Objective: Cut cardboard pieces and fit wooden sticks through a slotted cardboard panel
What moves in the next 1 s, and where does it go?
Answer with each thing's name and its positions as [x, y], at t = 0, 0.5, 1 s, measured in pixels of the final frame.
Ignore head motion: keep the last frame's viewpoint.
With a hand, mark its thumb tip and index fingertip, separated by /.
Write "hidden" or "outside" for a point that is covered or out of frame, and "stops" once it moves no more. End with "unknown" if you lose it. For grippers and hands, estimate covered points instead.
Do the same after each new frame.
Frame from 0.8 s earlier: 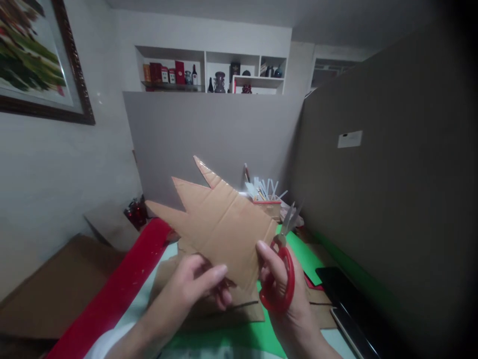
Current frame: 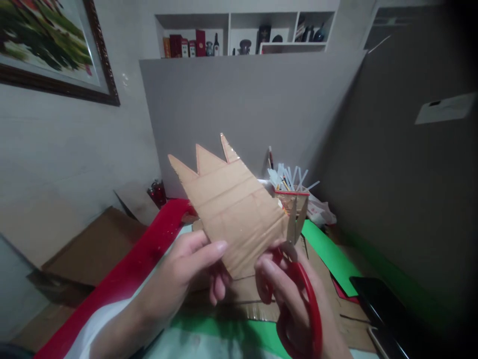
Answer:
zigzag-cut cardboard piece: [233, 207] [202, 185] [216, 192]
red-handled scissors: [290, 253] [271, 269] [253, 286]
left hand: [234, 242]/[231, 266] [213, 223]/[217, 244] [231, 236]/[241, 255]

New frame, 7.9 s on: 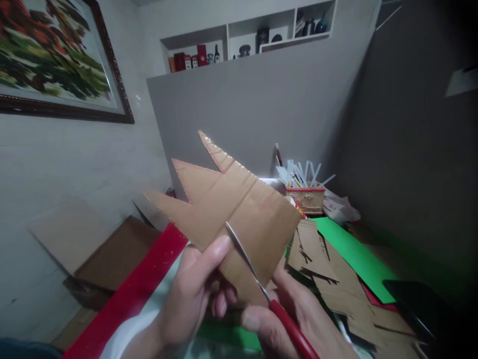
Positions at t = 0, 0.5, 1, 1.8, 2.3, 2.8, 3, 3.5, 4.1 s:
zigzag-cut cardboard piece: [232, 211] [192, 188] [221, 227] [229, 193] [204, 181] [227, 198] [233, 200] [236, 199] [239, 202]
red-handled scissors: [269, 299] [288, 265] [305, 234] [307, 245] [293, 267] [277, 292] [278, 289] [274, 282] [280, 293]
left hand: [229, 237]/[233, 289] [188, 201]/[192, 220] [205, 218]/[216, 208] [214, 224]/[218, 221] [204, 214]/[204, 211] [229, 238]/[229, 225] [235, 242]/[235, 232] [233, 241]/[230, 236] [236, 245]/[236, 235]

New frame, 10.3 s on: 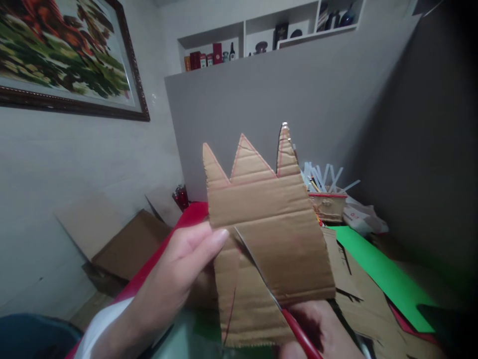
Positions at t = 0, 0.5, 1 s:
zigzag-cut cardboard piece: [261, 229] [261, 229] [215, 187]
red-handled scissors: hidden [282, 308] [307, 259]
left hand: [232, 228]/[252, 231] [237, 229]/[254, 235] [217, 207]/[220, 204]

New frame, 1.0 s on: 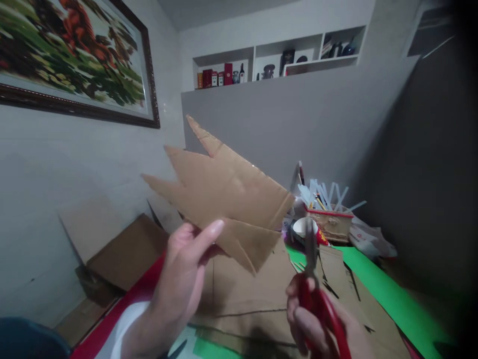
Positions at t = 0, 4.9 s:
zigzag-cut cardboard piece: [223, 197] [266, 235]
left hand: [224, 218]/[226, 215] [280, 279]/[274, 265]

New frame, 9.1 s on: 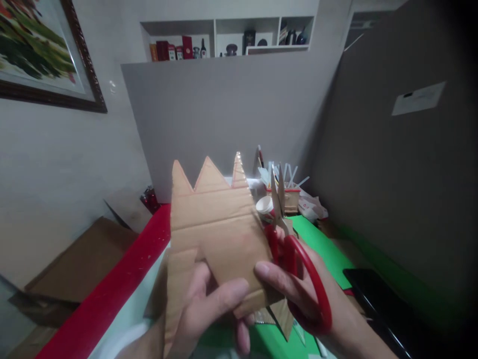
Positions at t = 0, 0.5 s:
zigzag-cut cardboard piece: [217, 234] [181, 213]
red-handled scissors: [282, 229] [262, 240]
left hand: [248, 279]/[249, 265] [201, 232]/[200, 266]
right hand: [257, 265]/[251, 239] [253, 256]/[250, 266]

